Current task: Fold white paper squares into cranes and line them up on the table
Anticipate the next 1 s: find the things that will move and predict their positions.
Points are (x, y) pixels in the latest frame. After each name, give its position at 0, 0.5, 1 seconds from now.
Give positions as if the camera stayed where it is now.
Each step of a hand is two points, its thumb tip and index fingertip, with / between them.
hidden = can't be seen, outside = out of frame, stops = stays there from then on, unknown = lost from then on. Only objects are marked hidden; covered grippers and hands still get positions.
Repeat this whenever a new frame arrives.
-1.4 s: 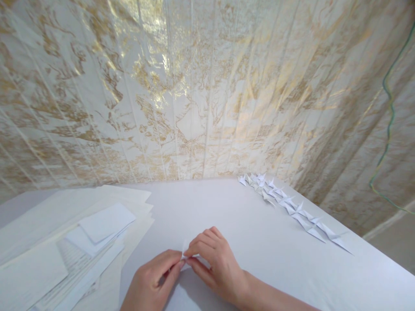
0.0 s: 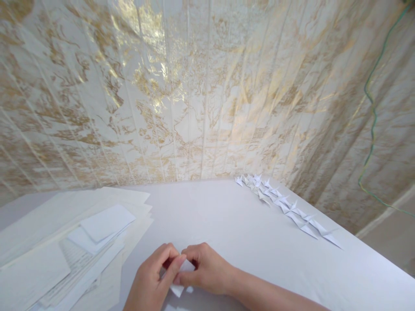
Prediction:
small folded white paper: (181, 278) (181, 271) (196, 251)
left hand: (183, 255)/(175, 273) (183, 253)/(177, 272) (182, 267)/(194, 245)
right hand: (173, 283)/(180, 282) (173, 298)/(178, 294) (188, 270)/(198, 277)

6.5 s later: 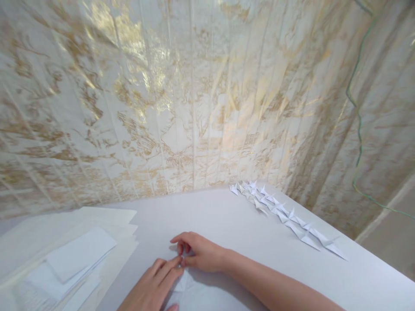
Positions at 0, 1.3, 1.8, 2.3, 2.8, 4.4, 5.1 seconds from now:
small folded white paper: (182, 280) (181, 293) (179, 284) (179, 286) (178, 283) (181, 287) (176, 290)
left hand: (173, 304)/(184, 273) (175, 303)/(175, 305) (169, 289)/(171, 304) (168, 289)/(171, 300) (168, 289)/(167, 296) unknown
right hand: (181, 267)/(171, 245) (190, 300)/(178, 296) (186, 287)/(187, 290) (187, 282)/(187, 284) (187, 283)/(185, 282) (200, 287)/(182, 277) (200, 292)/(180, 279)

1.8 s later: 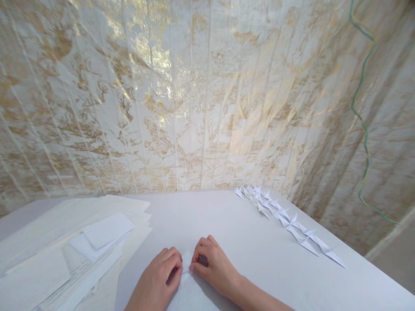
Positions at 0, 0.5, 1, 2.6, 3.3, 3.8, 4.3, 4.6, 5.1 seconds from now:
small folded white paper: (186, 264) (186, 266) (185, 264) (187, 267) (183, 268) (184, 270) (181, 277) stops
right hand: (192, 268)/(192, 270) (192, 265)/(193, 266) (192, 265)/(191, 264) (203, 269)/(188, 259) (203, 273)/(187, 259) (188, 278)/(185, 270) (190, 276)/(185, 276) (195, 275)/(186, 281) (189, 278)/(193, 277)

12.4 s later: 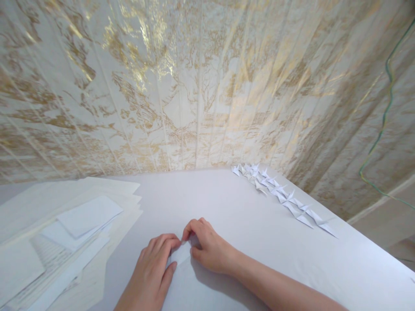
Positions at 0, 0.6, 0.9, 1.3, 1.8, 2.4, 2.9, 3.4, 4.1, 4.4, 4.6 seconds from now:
left hand: (174, 261)/(181, 248) (175, 259)/(181, 245) (171, 254)/(174, 238) (179, 269)/(180, 261) (165, 255)/(175, 261) (170, 256)/(180, 257) (174, 259)/(182, 262) (173, 253)/(178, 258) (175, 250)/(173, 260) (172, 249)/(172, 259) (170, 250)/(171, 260)
right hand: (200, 250)/(187, 243) (202, 250)/(184, 240) (190, 255)/(182, 245) (188, 261)/(177, 256) (197, 254)/(174, 250) (185, 261)/(175, 244) (187, 258)/(176, 243) (185, 258)/(177, 252) (184, 250)/(182, 254) stops

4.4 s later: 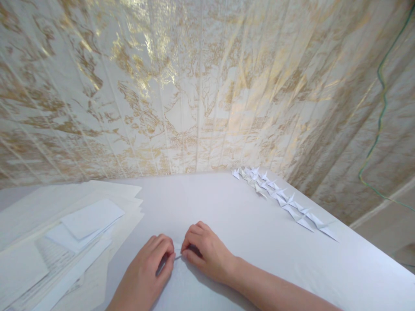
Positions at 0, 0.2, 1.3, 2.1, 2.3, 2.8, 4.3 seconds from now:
right hand: (185, 252)/(182, 256) (184, 253)/(183, 256) (185, 256)/(181, 256) (186, 256)/(183, 257) (185, 253)/(184, 256) (182, 250)/(184, 250) (180, 252)/(183, 248)

